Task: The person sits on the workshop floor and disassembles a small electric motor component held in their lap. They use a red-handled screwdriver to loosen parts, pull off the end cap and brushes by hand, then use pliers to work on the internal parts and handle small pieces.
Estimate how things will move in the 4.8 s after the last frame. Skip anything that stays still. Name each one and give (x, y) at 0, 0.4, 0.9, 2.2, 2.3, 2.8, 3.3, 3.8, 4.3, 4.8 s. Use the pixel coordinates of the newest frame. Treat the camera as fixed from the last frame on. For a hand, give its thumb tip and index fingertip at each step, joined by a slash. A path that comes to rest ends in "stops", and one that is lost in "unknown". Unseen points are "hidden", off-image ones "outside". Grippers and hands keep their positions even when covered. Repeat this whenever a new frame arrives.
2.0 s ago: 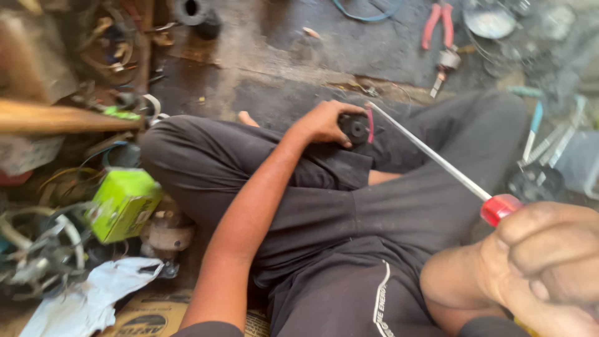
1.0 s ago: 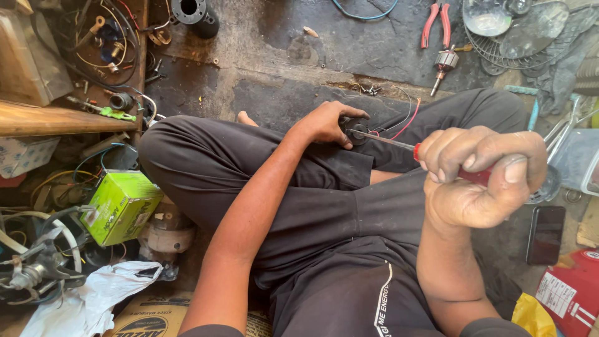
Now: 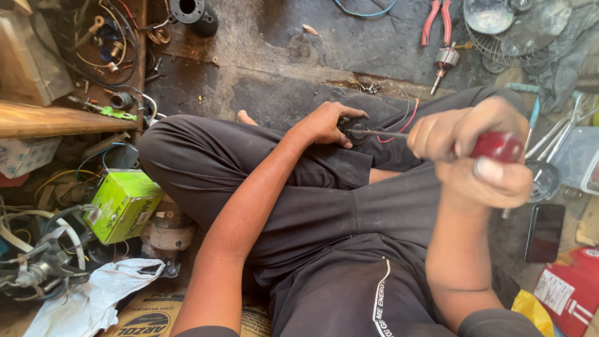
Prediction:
red-handled screwdriver: (412, 138) (426, 169) outside outside outside outside outside outside outside outside
black motor end cap with brushes and wires: (356, 131) (364, 139) (368, 192) (375, 227) (371, 225) (366, 224) (373, 223) (363, 234) (342, 245) (331, 238)
left hand: (348, 149)/(367, 115) (355, 159)/(372, 125) (358, 213)/(377, 178) (369, 244)/(387, 211) (365, 243)/(383, 211) (360, 244)/(376, 210) (365, 241)/(382, 208) (356, 253)/(374, 219) (335, 263)/(352, 229) (324, 253)/(338, 221)
right hand: (500, 155)/(470, 139) (505, 194)/(469, 196) outside outside outside outside outside outside outside outside

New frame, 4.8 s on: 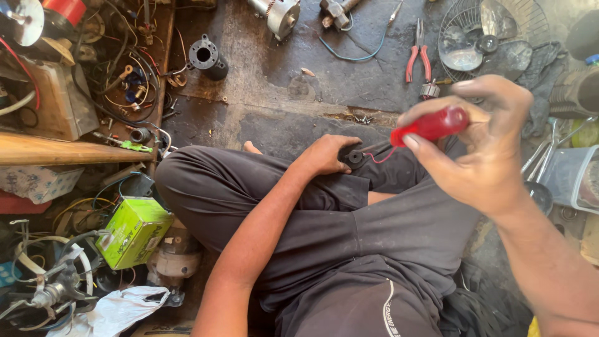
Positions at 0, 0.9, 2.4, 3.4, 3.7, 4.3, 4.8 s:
red-handled screwdriver: (401, 138) (402, 182) (417, 137) (422, 150) (418, 150) (415, 155) (416, 138)
black motor end cap with brushes and wires: (353, 156) (353, 166) (360, 146) (360, 148) (361, 149) (357, 153) (354, 152)
left hand: (348, 173)/(359, 138) (348, 184)/(360, 152) (356, 164)/(367, 130) (357, 166)/(368, 131) (355, 166)/(368, 132) (352, 170)/(364, 136) (351, 169)/(362, 134)
right hand: (414, 140)/(436, 128) (501, 150)/(437, 169) (382, 140)/(394, 132) (380, 140)/(389, 134) (385, 144)/(399, 131) (379, 141)/(387, 132) (379, 141)/(385, 139)

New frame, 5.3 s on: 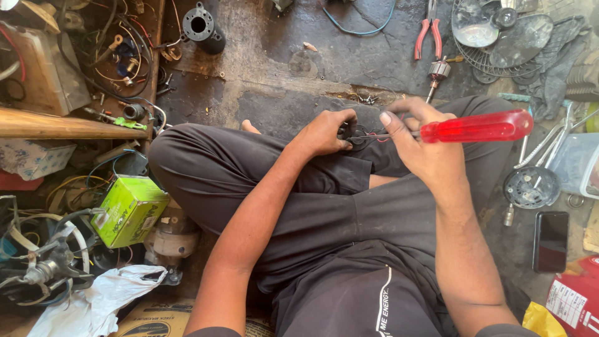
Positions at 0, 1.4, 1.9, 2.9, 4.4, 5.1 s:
red-handled screwdriver: (426, 133) (554, 160) (498, 139) (444, 110) (523, 108) (521, 142)
black motor end cap with brushes and wires: (355, 135) (362, 128) (371, 109) (366, 108) (386, 99) (372, 112)
left hand: (351, 148)/(350, 125) (369, 78)/(364, 69) (376, 121)/(380, 94) (374, 108)/(375, 97) (402, 97)/(392, 84) (372, 67)/(367, 59)
right hand: (386, 123)/(395, 118) (544, 160)/(558, 161) (474, 136)/(487, 139) (423, 97)/(446, 94) (551, 125)/(561, 133) (521, 144)/(521, 143)

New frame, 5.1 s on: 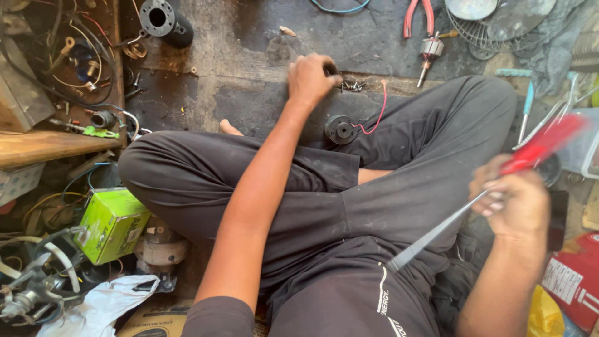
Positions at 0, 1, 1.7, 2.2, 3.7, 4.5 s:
red-handled screwdriver: (496, 184) (378, 152) stops
black motor end cap with brushes and wires: (343, 130) (375, 121) (368, 123) (363, 107) (361, 109) (362, 116)
left hand: (340, 80)/(332, 71) (391, 129)/(385, 110) (338, 109)/(355, 99) (328, 100)/(356, 70) (336, 135)/(344, 79) (341, 143)/(343, 89)
right hand: (497, 184)/(497, 183) (446, 183)/(465, 153) (355, 150)/(376, 102) (346, 131)/(365, 70) (360, 119)/(368, 116) (359, 138)/(383, 110)

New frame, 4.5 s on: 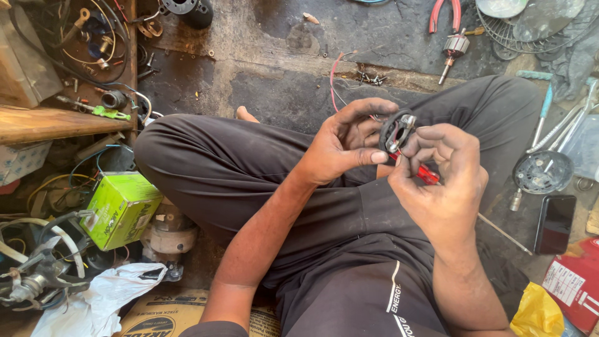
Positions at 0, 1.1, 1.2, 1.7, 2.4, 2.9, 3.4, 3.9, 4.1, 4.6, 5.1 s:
black motor end cap with brushes and wires: (398, 133) (397, 139) (394, 137) (395, 137) (403, 141) (402, 150) (403, 150) (400, 139) (398, 140) (397, 137) (405, 144)
left hand: (380, 159)/(386, 109) (373, 149)/(390, 113) (370, 138)/(390, 109) (366, 140)/(387, 109) (378, 156)/(389, 129) unknown
right hand: (398, 156)/(428, 134) (427, 140)/(419, 145) (431, 144)/(420, 150) (413, 148)/(425, 143) (403, 155)/(409, 148) (404, 167)/(411, 157) (407, 160)/(414, 159) (407, 152)/(415, 154) (407, 148)/(414, 153) (408, 147)/(415, 151) (408, 158)/(414, 139)

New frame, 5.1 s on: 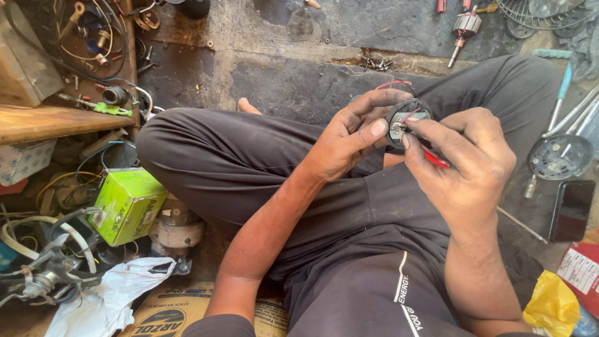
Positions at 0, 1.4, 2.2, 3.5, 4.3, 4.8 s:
black motor end cap with brushes and wires: (409, 124) (395, 109) (413, 112) (402, 84) (476, 38) (496, 40)
small stretched brush spring: hidden (419, 123) hidden (487, 80) hidden hidden
left hand: (383, 125)/(402, 98) (385, 132)/(385, 91) (399, 137)/(407, 85) (394, 110)/(391, 53) (462, 77)/(468, 8) (471, 78)/(477, 14)
right hand: (413, 138)/(418, 117) (442, 127)/(452, 129) (419, 128)/(426, 112) (501, 106)/(517, 88) (490, 67)/(507, 40) (509, 66)/(526, 56)

